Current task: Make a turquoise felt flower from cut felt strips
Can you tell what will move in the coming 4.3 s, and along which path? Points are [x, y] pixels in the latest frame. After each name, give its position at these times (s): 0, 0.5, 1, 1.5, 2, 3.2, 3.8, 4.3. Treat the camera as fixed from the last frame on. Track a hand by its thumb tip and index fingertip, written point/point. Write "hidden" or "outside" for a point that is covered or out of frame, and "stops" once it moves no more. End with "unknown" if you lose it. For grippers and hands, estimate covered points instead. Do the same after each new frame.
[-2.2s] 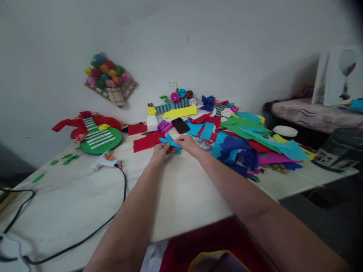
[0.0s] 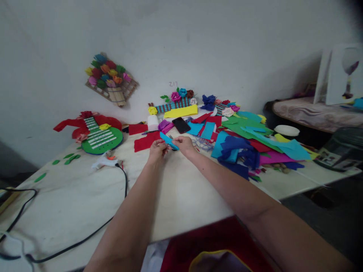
left hand: [168, 145]/[162, 141] [170, 145]/[163, 141] [171, 144]/[164, 141] [169, 142]/[163, 139] [166, 136]/[166, 138] [167, 137]/[166, 141] [163, 137]/[164, 139] [163, 138]/[162, 140]
right hand: [172, 142]/[171, 142] [173, 142]/[174, 143] [173, 141]/[173, 141] [172, 140]/[172, 140] [171, 139]/[170, 138] [171, 141]/[167, 139] [174, 133]/[169, 138] [170, 143]/[165, 138]

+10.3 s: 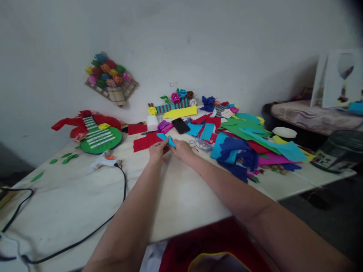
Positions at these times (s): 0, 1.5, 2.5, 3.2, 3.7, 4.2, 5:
tangle of thin strings: [202, 144] [202, 144] [203, 144] [192, 142] [190, 141] [192, 140] [189, 141]
right hand: [171, 147]/[172, 145] [169, 143]/[169, 144] [200, 144]/[202, 143] [196, 139]/[194, 138] [192, 144]/[192, 145] [188, 131]/[189, 132] [191, 149]/[188, 150]

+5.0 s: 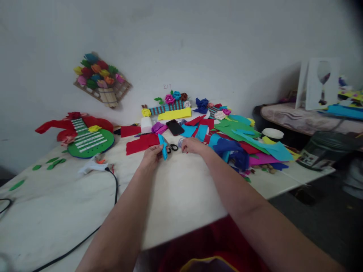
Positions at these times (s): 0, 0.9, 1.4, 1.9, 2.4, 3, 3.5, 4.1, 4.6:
bunch of turquoise felt strips: [164, 147] [164, 146] [165, 146] [167, 146] [167, 146] [174, 151] [173, 147] [168, 147] [167, 147]
left hand: [165, 146]/[165, 147] [165, 145]/[165, 147] [166, 146]/[165, 147] [168, 146]/[167, 147] [167, 146]/[167, 146] [174, 153]/[174, 151] [172, 148]/[173, 147] [168, 147]/[168, 148] [168, 147]/[168, 148]
right hand: [185, 151]/[183, 152] [185, 148]/[184, 148] [180, 144]/[181, 144] [177, 143]/[179, 141] [176, 141]/[179, 140] [182, 136]/[184, 135] [181, 137]/[182, 135] [184, 139]/[183, 140] [174, 148]/[171, 149]

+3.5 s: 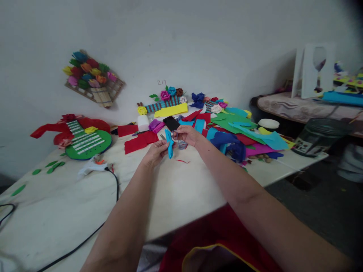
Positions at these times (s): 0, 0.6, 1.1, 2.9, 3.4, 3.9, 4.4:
bunch of turquoise felt strips: [170, 144] [165, 144] [165, 144] [163, 143] [155, 139] [156, 140] [159, 141]
tangle of thin strings: [181, 143] [184, 142] hidden [185, 142] [188, 141] [191, 141] hidden
left hand: [170, 144]/[170, 143] [165, 143]/[166, 144] [166, 143]/[166, 144] [163, 143]/[165, 144] [155, 138]/[157, 139] [156, 138]/[157, 138] [159, 140]/[160, 141]
right hand: [178, 132]/[178, 131] [181, 135]/[180, 136] [171, 145]/[169, 145] [192, 133]/[193, 132] [166, 156]/[163, 157] [191, 134]/[192, 134] [183, 131]/[182, 131]

